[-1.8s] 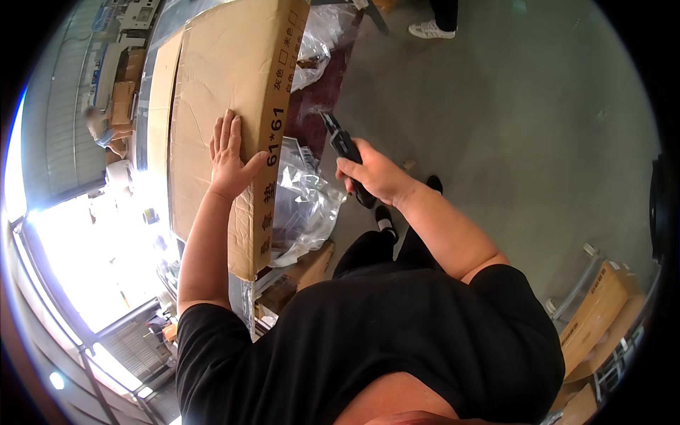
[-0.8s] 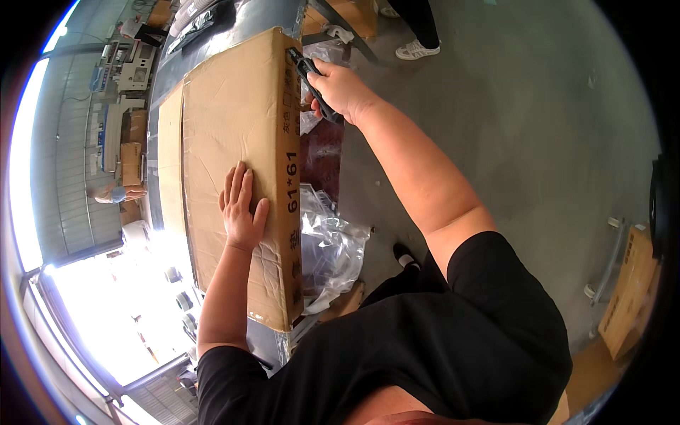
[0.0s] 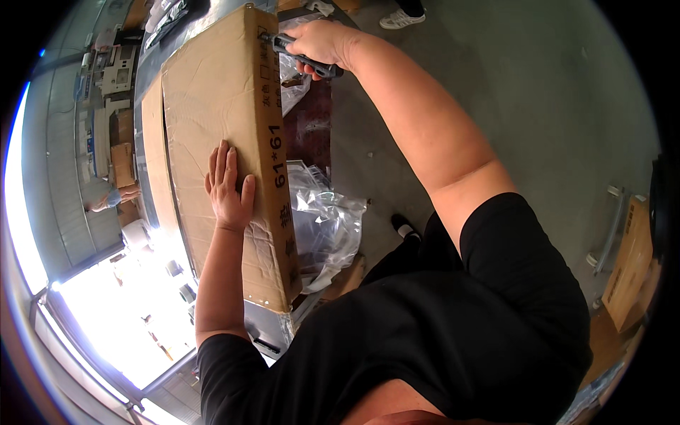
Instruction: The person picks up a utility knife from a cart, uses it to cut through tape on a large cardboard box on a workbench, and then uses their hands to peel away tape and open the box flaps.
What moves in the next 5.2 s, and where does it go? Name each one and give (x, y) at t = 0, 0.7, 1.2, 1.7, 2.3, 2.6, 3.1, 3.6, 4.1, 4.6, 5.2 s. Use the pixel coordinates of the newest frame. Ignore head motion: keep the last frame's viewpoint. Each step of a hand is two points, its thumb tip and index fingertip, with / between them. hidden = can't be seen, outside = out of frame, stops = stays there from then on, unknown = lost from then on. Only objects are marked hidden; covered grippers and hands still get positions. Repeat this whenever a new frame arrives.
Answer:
black utility knife: (302, 54) (296, 97) (300, 132) (307, 189) (310, 249) (310, 273) (322, 317) (326, 283) (328, 267) (350, 239) (310, 252)
left hand: (249, 178)/(231, 150) (250, 171)/(231, 145) (250, 160)/(232, 136) (251, 146)/(231, 122) (253, 145)/(231, 118) (245, 138)/(227, 112) (251, 171)/(225, 141) (277, 260)/(252, 236) (276, 261)/(255, 238) (268, 260)/(250, 238) (268, 263)/(253, 241)
right hand: (286, 50)/(278, 44) (286, 91)/(278, 87) (289, 130)/(281, 122) (296, 190)/(287, 174) (309, 257)/(307, 225) (313, 286)/(311, 256) (332, 320)/(321, 297) (335, 285)/(316, 284) (339, 270)/(315, 269) (359, 246)/(343, 235) (329, 253)/(308, 250)

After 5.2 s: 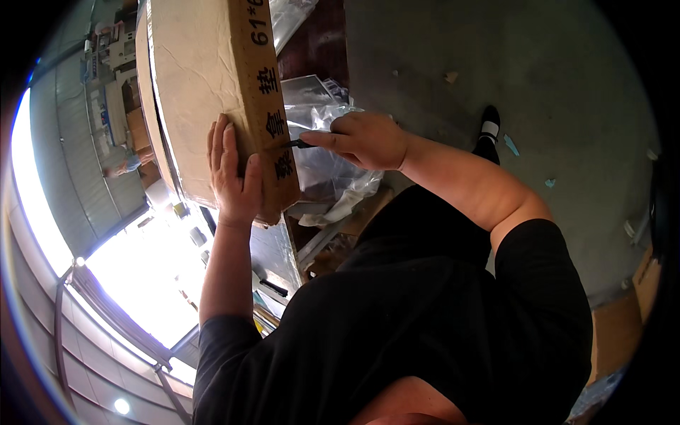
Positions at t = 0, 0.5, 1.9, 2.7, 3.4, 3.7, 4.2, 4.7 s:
black utility knife: (310, 142) (356, 114) (313, 58) (324, 21) (305, 22) (358, 26) outside outside
left hand: (252, 156)/(231, 125) (252, 157)/(230, 125) (256, 167)/(235, 132) (261, 169)/(236, 133) (266, 177)/(237, 140) (265, 173)/(232, 137) (269, 110)/(227, 78) (267, 112)/(227, 78)
right hand: (338, 148)/(305, 136) (368, 128)/(346, 109) (324, 72)/(296, 47) (340, 38)/(320, 9) (326, 32)/(294, 14) (369, 38)/(346, 20) (317, 5)/outside outside

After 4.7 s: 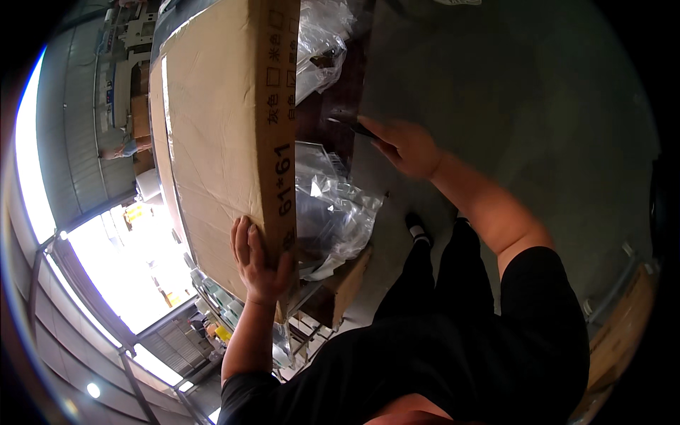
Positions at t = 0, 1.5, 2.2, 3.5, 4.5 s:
black utility knife: (363, 130) (324, 54) (330, 26) (358, 57) (335, 61)
right hand: (374, 144)/(358, 119) (338, 69)/(312, 42) (345, 40)/(320, 10) (356, 57)/(352, 36) (327, 55)/(323, 39)

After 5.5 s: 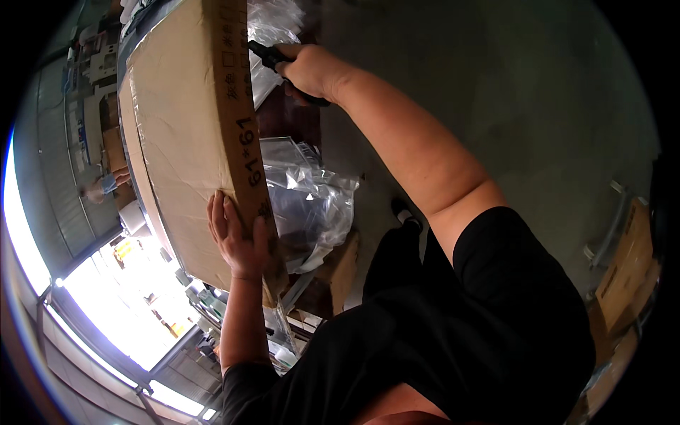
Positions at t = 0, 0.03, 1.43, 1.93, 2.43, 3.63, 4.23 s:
black utility knife: (285, 70) (284, 72) (294, 176) (300, 211) (303, 233) (313, 265) (315, 273)
left hand: (260, 221)/(229, 199) (259, 220)/(229, 199) (244, 202)/(221, 181) (240, 194)/(217, 173) (240, 186)/(214, 163) (244, 178)/(213, 154) (245, 174)/(211, 153)
right hand: (276, 70)/(267, 66) (276, 73)/(267, 68) (289, 178)/(276, 164) (298, 215)/(285, 201) (302, 238)/(289, 216) (313, 272)/(306, 248) (316, 280)/(307, 258)

